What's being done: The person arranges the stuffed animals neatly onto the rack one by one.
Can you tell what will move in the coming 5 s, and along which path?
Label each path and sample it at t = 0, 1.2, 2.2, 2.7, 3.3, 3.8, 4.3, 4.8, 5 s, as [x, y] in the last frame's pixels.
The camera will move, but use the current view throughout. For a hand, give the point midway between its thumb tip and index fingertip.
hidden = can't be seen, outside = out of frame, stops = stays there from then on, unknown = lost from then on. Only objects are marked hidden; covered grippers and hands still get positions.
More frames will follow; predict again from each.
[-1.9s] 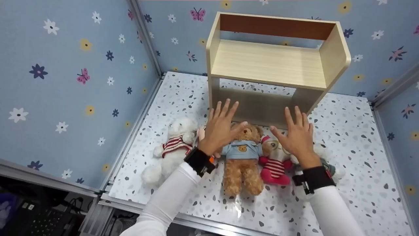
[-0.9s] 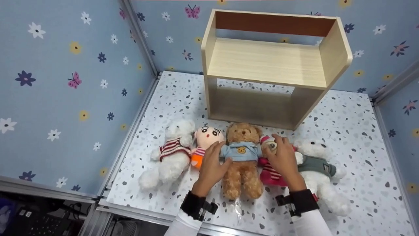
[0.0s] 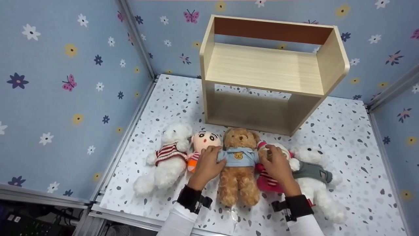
right hand: [258, 147] [251, 153] [250, 152] [250, 152] [251, 154] stops

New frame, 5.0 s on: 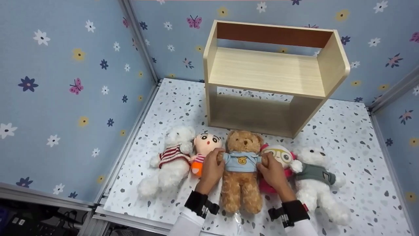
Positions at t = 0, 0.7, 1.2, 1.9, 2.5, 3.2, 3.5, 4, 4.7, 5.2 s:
brown teddy bear in blue shirt: [242, 168] [241, 166] [242, 165] [244, 163] [246, 162] [247, 160] [247, 160] [248, 158] [251, 153] [254, 149]
left hand: [220, 152] [220, 150] [220, 148] [223, 148] [225, 147] [225, 147] [225, 147] [226, 146] [228, 141] [230, 138]
right hand: [255, 158] [254, 154] [255, 153] [257, 151] [260, 150] [260, 150] [261, 149] [263, 148] [267, 145] [271, 141]

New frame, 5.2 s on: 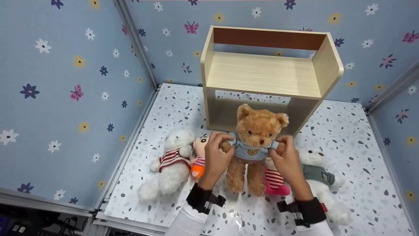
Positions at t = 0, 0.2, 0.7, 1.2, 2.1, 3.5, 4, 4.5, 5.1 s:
brown teddy bear in blue shirt: [252, 151] [253, 149] [254, 149] [257, 144] [261, 134] [276, 107] [282, 96] [287, 77] [286, 65]
left hand: [229, 140] [230, 138] [230, 137] [230, 135] [228, 130] [230, 170] [233, 180] stops
right hand: [269, 142] [264, 139] [264, 140] [269, 136] [274, 126] [293, 104] [298, 92] [303, 75] [302, 62]

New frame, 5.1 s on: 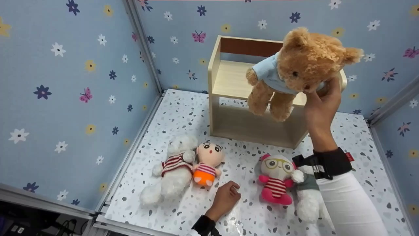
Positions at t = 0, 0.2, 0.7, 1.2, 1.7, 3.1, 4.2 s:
brown teddy bear in blue shirt: [291, 75] [291, 71] [289, 62] [285, 59] [282, 56] [274, 56] [273, 57]
right hand: [307, 74] [307, 68] [304, 60] [300, 54] [296, 50] [288, 45] [294, 48]

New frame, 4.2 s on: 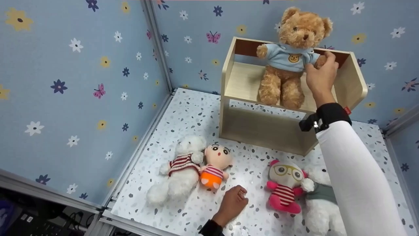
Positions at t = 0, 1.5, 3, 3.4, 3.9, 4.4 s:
left hand: [242, 192] [243, 193] [243, 191] [247, 189] [257, 186] [263, 185]
right hand: [313, 53] [316, 111] [294, 173] [297, 178] [293, 184] [288, 186]

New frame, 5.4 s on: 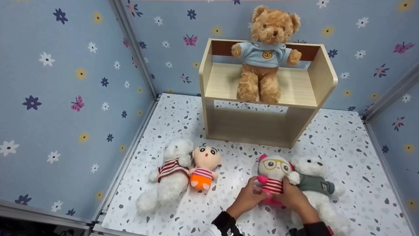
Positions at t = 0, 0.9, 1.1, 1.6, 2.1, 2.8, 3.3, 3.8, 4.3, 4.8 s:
pink and white panda plush with glasses: [274, 179] [273, 179] [272, 179] [268, 178] [266, 175] [263, 172] [264, 171] stops
left hand: [258, 181] [259, 181] [260, 181] [256, 182] [254, 183] [249, 180] [249, 179] stops
right hand: [273, 182] [271, 185] [271, 184] [269, 181] [266, 180] [263, 176] stops

